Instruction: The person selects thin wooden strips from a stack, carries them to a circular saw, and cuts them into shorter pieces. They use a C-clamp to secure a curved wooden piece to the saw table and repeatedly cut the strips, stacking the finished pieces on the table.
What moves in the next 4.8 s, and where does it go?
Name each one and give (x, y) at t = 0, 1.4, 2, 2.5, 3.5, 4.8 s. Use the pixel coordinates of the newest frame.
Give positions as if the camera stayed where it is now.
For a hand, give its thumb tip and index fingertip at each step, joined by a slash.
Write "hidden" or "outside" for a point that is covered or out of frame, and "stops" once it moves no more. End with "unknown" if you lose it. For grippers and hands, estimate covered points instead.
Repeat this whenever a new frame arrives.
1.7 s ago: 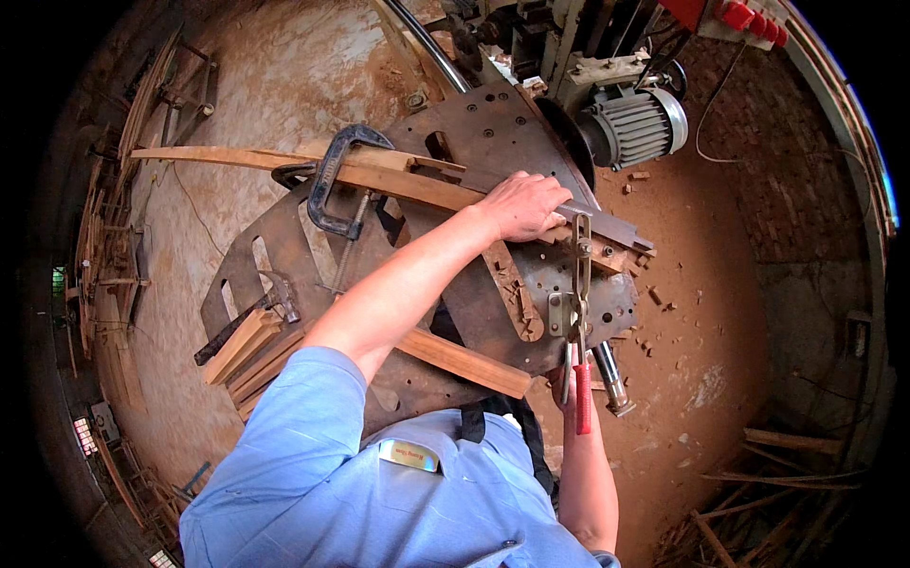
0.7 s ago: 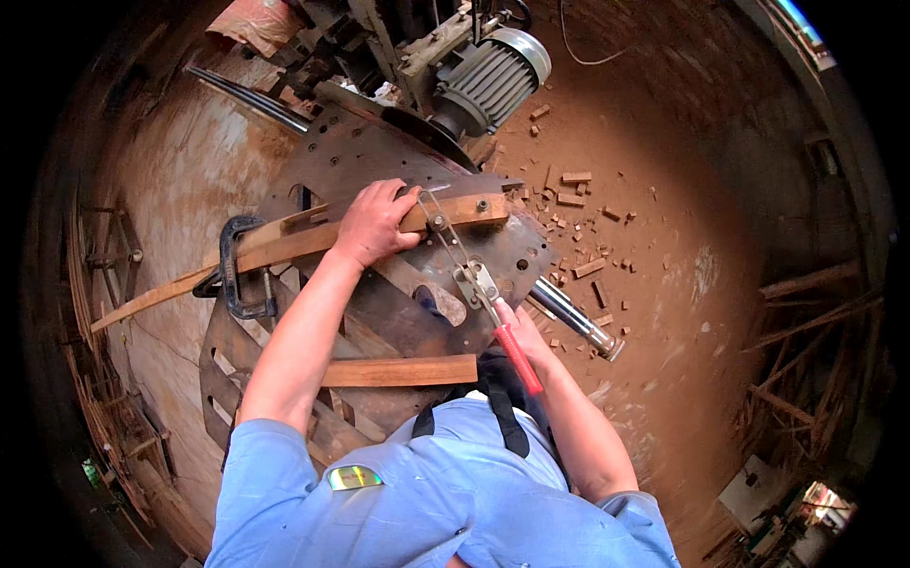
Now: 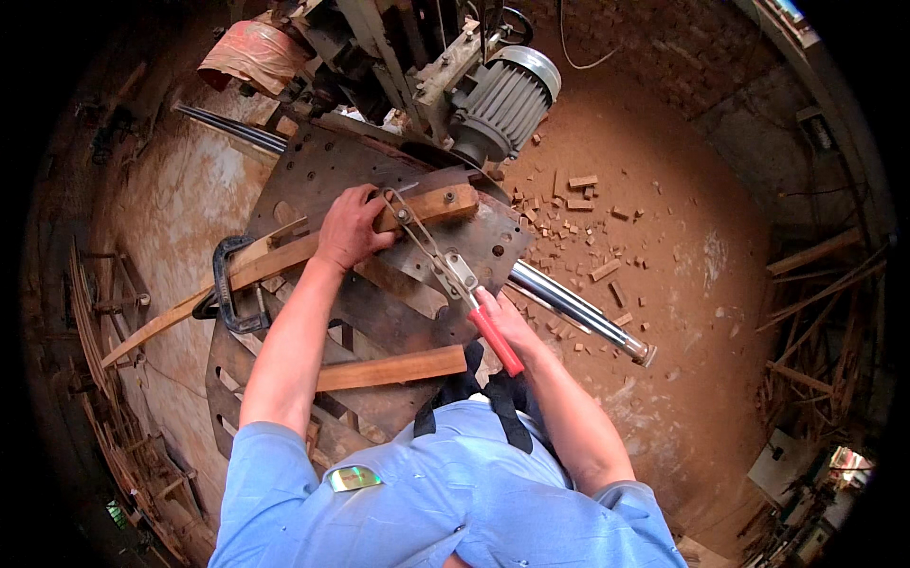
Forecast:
dark brown wooden strip: (394, 193) (241, 87) (363, 161) (422, 193) (394, 197) (387, 198)
sliding metal saw table with jig: (363, 284) (365, 303) (365, 303) (365, 303) (365, 303) (364, 292)
left hand: (386, 233)/(387, 195) (289, 102)/(270, 86) (337, 166)/(356, 179) (406, 201)/(399, 188) (389, 240)/(385, 197) (388, 232)/(379, 193)
right hand: (477, 290)/(475, 293) (541, 258)/(539, 256) (513, 143)/(505, 146) (526, 165)/(527, 160) (545, 284)/(538, 291) (487, 297)/(479, 315)

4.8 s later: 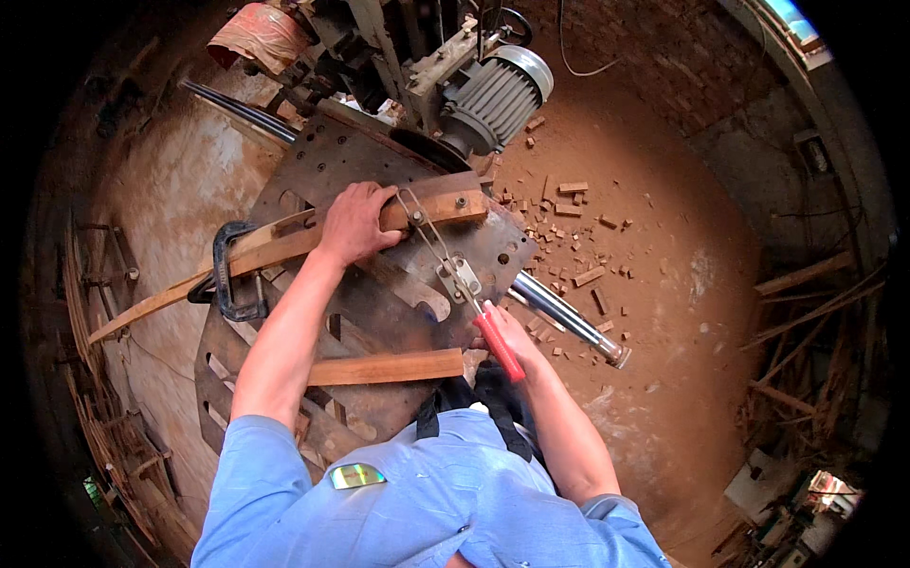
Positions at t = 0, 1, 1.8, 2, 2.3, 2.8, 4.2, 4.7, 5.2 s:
dark brown wooden strip: (398, 196) (356, 137) (234, 452) (230, 444) (229, 452) stops
light tan wooden strip: hidden hidden (290, 465) (290, 465) (289, 462) (300, 471) (408, 199) (406, 196) (402, 192)
sliding metal saw table with jig: (363, 284) (356, 294) (302, 358) (302, 358) (302, 358) (318, 356) (339, 304) (364, 289) (364, 279)
left hand: (395, 229)/(390, 190) (329, 185)/(317, 153) (236, 472)/(220, 457) (237, 462)/(218, 447) (298, 473)/(275, 462) (302, 480)/(284, 475) (421, 195)/(423, 191) (410, 222)/(411, 193) (401, 227)/(407, 197)
right hand: (485, 299)/(476, 316) (499, 306)/(489, 322) (518, 292)/(515, 303) (515, 289)/(509, 305) (503, 309)/(506, 310) (516, 293)/(507, 303) (504, 309)/(491, 320) (487, 305)/(483, 313) (479, 301)/(476, 304)

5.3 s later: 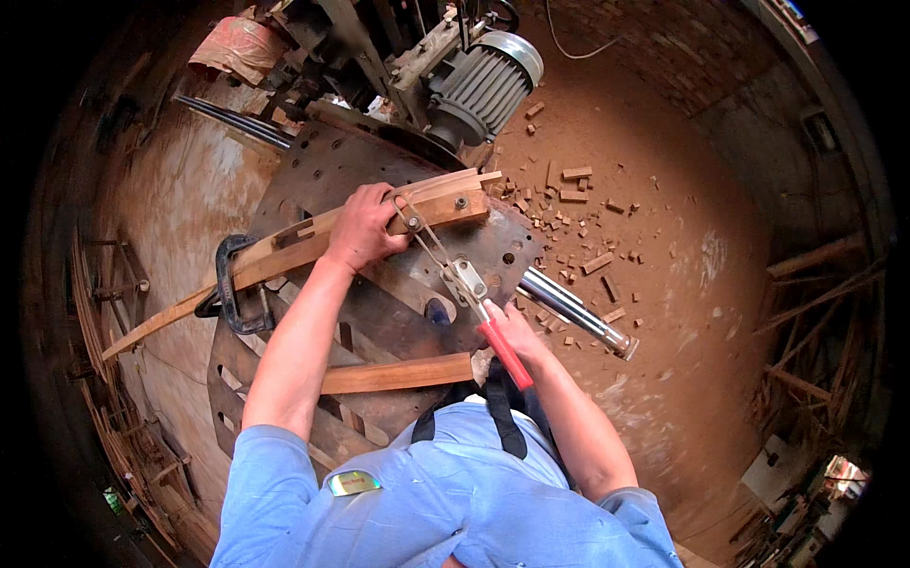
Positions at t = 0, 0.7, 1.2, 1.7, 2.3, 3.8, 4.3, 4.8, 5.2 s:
light tan wooden strip: (401, 195) (392, 192) (404, 199) (386, 135) (381, 153) (402, 201) (400, 195) stops
sliding metal saw table with jig: (370, 284) (367, 288) (356, 287) (342, 290) (342, 290) (342, 290) (368, 282) (366, 288) (363, 299)
left hand: (400, 231)/(406, 199) (399, 227)/(401, 192) (400, 222)/(399, 186) (385, 159)/(371, 137) (350, 160)/(363, 137) (403, 242)/(397, 200) (392, 235)/(388, 202) (392, 232)/(386, 198) (403, 235)/(393, 195)
right hand: (484, 301)/(482, 303) (482, 290)/(475, 301) (495, 304)/(491, 314) (515, 305)/(512, 311) (549, 150)/(519, 150) (553, 222)/(545, 228) (486, 295)/(482, 305) (483, 289)/(475, 295) (496, 293)/(488, 300)

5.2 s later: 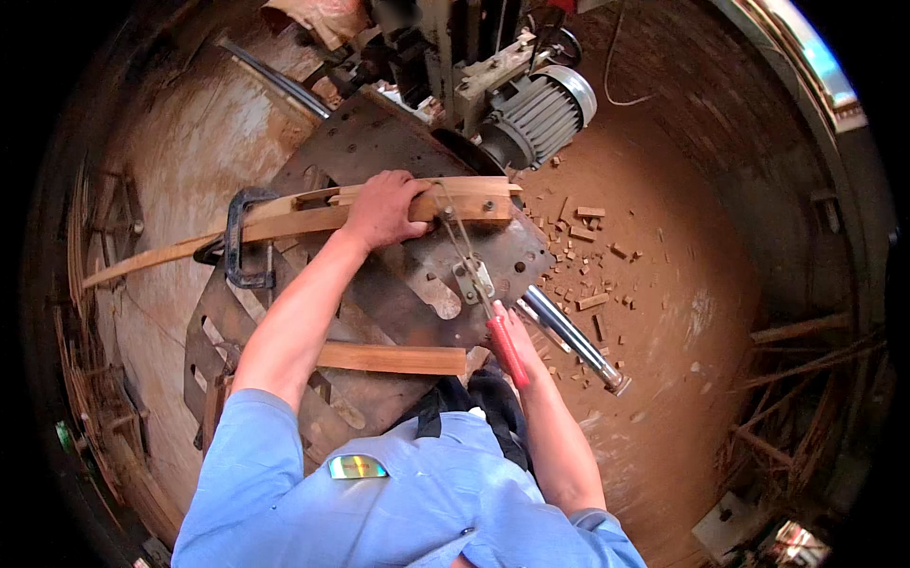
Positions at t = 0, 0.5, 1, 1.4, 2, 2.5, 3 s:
light tan wooden strip: (424, 187) (435, 189) (206, 300) (203, 414) stops
reddish brown wooden strip: hidden hidden (267, 425) (267, 425) (266, 427) (265, 416) (342, 216)
sliding metal saw table with jig: (370, 277) (348, 292) (322, 321) (300, 337) (300, 337) (318, 323) (354, 293)
left hand: (423, 225)/(423, 184) (443, 201)/(425, 182) (212, 316)/(195, 294) (205, 435)/(188, 421) (265, 441)/(245, 428) (257, 445)/(243, 435) (327, 227)/(324, 197)
right hand: (498, 299)/(488, 306) (519, 313)/(506, 320) (494, 326)/(499, 314) (514, 334)/(520, 311) (510, 324)/(511, 311) (516, 299)/(502, 305) (508, 307)/(495, 307)

